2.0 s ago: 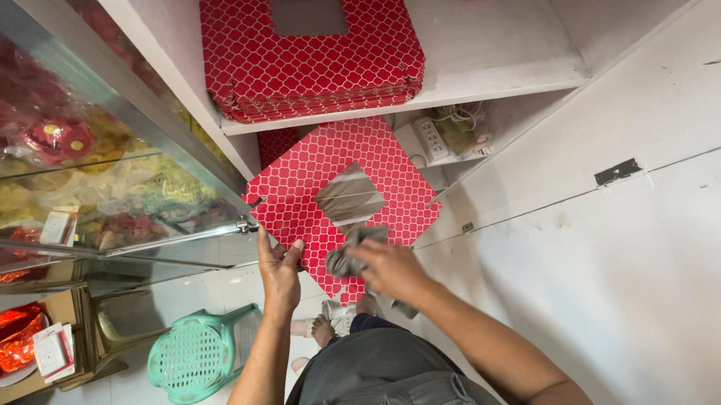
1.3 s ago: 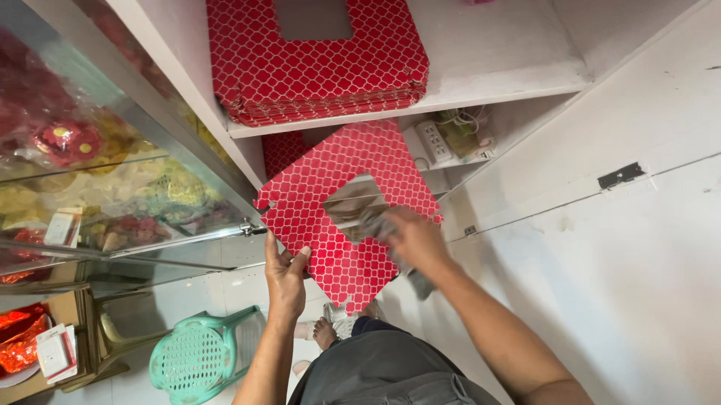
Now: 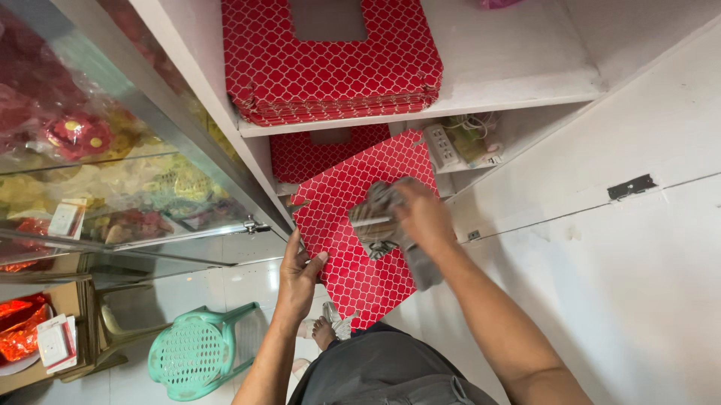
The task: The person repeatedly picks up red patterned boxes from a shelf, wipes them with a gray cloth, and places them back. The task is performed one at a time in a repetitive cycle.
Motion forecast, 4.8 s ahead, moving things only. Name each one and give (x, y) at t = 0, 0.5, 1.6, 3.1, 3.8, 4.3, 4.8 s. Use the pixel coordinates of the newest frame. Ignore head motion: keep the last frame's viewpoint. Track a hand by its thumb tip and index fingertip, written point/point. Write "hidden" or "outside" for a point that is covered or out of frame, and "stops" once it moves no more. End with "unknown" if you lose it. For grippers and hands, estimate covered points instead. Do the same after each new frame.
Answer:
gray cloth: (403, 231) (364, 249) (514, 250) (489, 249) (454, 262) (442, 263) (435, 271)
flat red patterned box with window: (370, 223) (391, 231) (353, 41) (327, 17) stops
flat red patterned box with window: (329, 142) (329, 142) (329, 142) (329, 142) (329, 142) (336, 95) (332, 94)
left hand: (323, 254)/(305, 222) (333, 251)/(323, 216) (348, 126)/(342, 126) (339, 149)/(341, 150) (342, 187)/(342, 156) (343, 188)/(341, 165) (344, 179)/(343, 168)
right hand: (396, 210)/(393, 189) (365, 261)/(348, 238) (521, 215)/(532, 209) (490, 217)/(498, 209) (443, 240)/(448, 224) (432, 243)/(436, 224) (423, 254)/(422, 236)

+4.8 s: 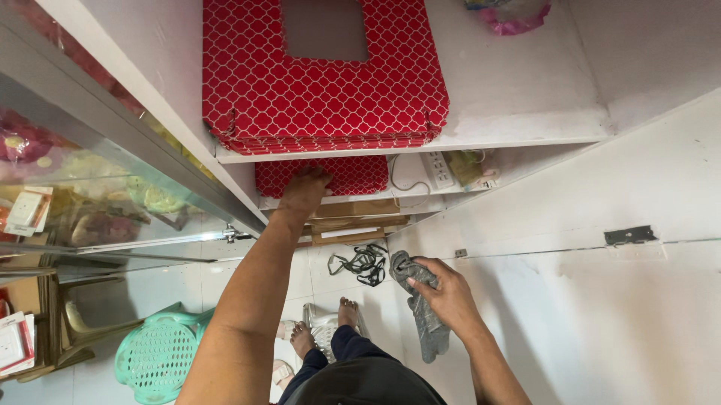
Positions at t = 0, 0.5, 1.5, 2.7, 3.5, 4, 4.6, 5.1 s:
gray cloth: (422, 304) (426, 305) (442, 306) (442, 292) (443, 293) (430, 288) (395, 251) (349, 293)
flat red patterned box with window: (322, 169) (322, 170) (320, 170) (320, 172) (318, 181) (317, 208) (325, 246) (349, 285)
left hand: (333, 193)/(332, 179) (316, 198)/(326, 188) (323, 207)/(335, 199) (335, 224)/(343, 219) (328, 228)/(335, 229) (319, 239)/(316, 248) (298, 278)/(288, 265) (285, 292)/(280, 273)
right hand: (411, 285)/(412, 265) (415, 285)/(416, 264) (430, 279)/(434, 263) (433, 268)/(436, 252) (432, 269)/(435, 252) (418, 264)/(419, 243) (384, 235)/(387, 215) (342, 288)/(328, 258)

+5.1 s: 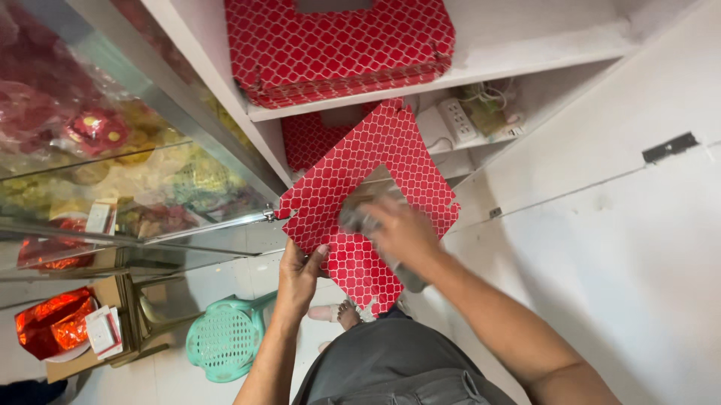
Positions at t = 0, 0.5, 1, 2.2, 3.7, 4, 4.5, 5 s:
gray cloth: (381, 239) (361, 234) (350, 222) (380, 271) (441, 230) (407, 240) (432, 215) (461, 215)
flat red patterned box with window: (374, 202) (396, 205) (409, 216) (389, 205) (375, 202) (380, 205) stops
left hand: (323, 247)/(317, 231) (341, 244)/(334, 223) (349, 246)/(342, 224) (332, 242)/(325, 223) (324, 241)/(315, 226) (330, 240)/(321, 223) (333, 243)/(328, 225) (324, 236)/(324, 214)
right hand: (374, 234)/(357, 208) (362, 240)/(350, 216) (352, 225)/(336, 203) (369, 257)/(356, 237) (427, 210)/(423, 192) (403, 231)/(394, 213) (426, 187)/(423, 168) (452, 182)/(458, 166)

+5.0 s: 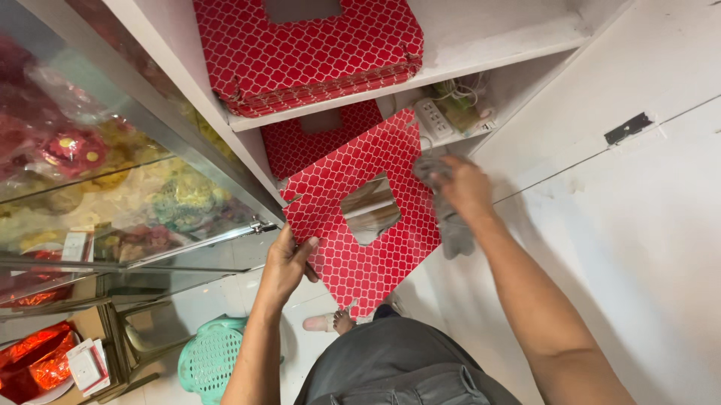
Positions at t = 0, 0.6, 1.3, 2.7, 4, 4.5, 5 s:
gray cloth: (445, 208) (470, 247) (448, 254) (454, 262) (463, 253) (465, 254) (460, 251)
flat red patterned box with window: (370, 209) (371, 80) outside stops
flat red patterned box with window: (320, 124) (320, 124) (320, 124) (320, 124) (330, 146) (334, 137) (352, 171)
left hand: (314, 240)/(311, 219) (319, 161)/(305, 146) (330, 76)/(346, 87) (335, 121)/(345, 134) (338, 185)/(343, 183) (340, 175)/(339, 181) (331, 204)/(333, 210)
right hand: (434, 177)/(437, 161) (463, 215)/(468, 204) (437, 230)/(436, 214) (437, 236)/(437, 222) (444, 229)/(443, 216) (447, 229)/(445, 215) (441, 227)/(439, 212)

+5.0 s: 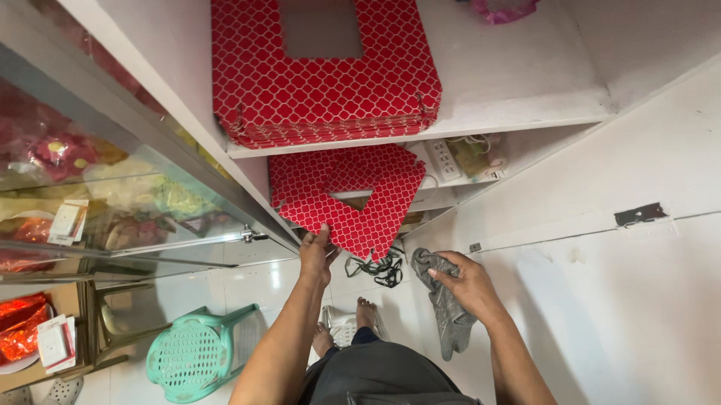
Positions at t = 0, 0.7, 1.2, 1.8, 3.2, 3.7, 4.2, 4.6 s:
gray cloth: (446, 304) (432, 284) (418, 272) (402, 240) (359, 258) (403, 237) (390, 255) (357, 293)
flat red patterned box with window: (350, 199) (350, 207) (340, 215) (362, 246) (378, 258) (367, 253) (356, 247) (365, 245)
left hand: (325, 227)/(326, 233) (316, 229)/(308, 230) (299, 244)/(280, 234) (298, 255)/(275, 225) (313, 268)/(299, 234) (302, 264)/(283, 232) (296, 257)/(273, 226) (300, 254)/(282, 224)
right hand: (431, 275)/(431, 259) (417, 259)/(416, 239) (398, 246)/(400, 227) (380, 209)/(389, 191) (334, 233)/(341, 211) (393, 198)/(403, 183) (376, 225)/(382, 206) (337, 272)/(338, 251)

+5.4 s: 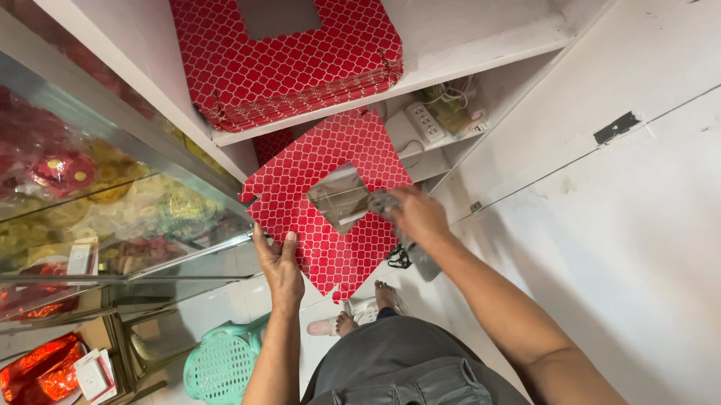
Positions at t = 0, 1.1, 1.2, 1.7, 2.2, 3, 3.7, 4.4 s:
gray cloth: (406, 234) (421, 238) (432, 224) (369, 224) (360, 233) (448, 280) (445, 275) (454, 275)
flat red patterned box with window: (340, 198) (346, 198) (354, 204) (382, 222) (377, 215) (363, 99) (298, 24) (272, 3)
left hand: (287, 231)/(255, 210) (291, 230)/(261, 210) (299, 233)/(270, 210) (330, 235)/(311, 204) (318, 231)/(301, 201) (287, 153)/(252, 129) (311, 116)/(315, 122) (307, 88)/(317, 93)
right hand: (391, 213)/(389, 196) (402, 217)/(402, 202) (415, 198)/(419, 183) (348, 201)/(346, 182) (347, 214)/(338, 200) (420, 260)/(415, 248) (421, 254)/(415, 243) (430, 252)/(423, 241)

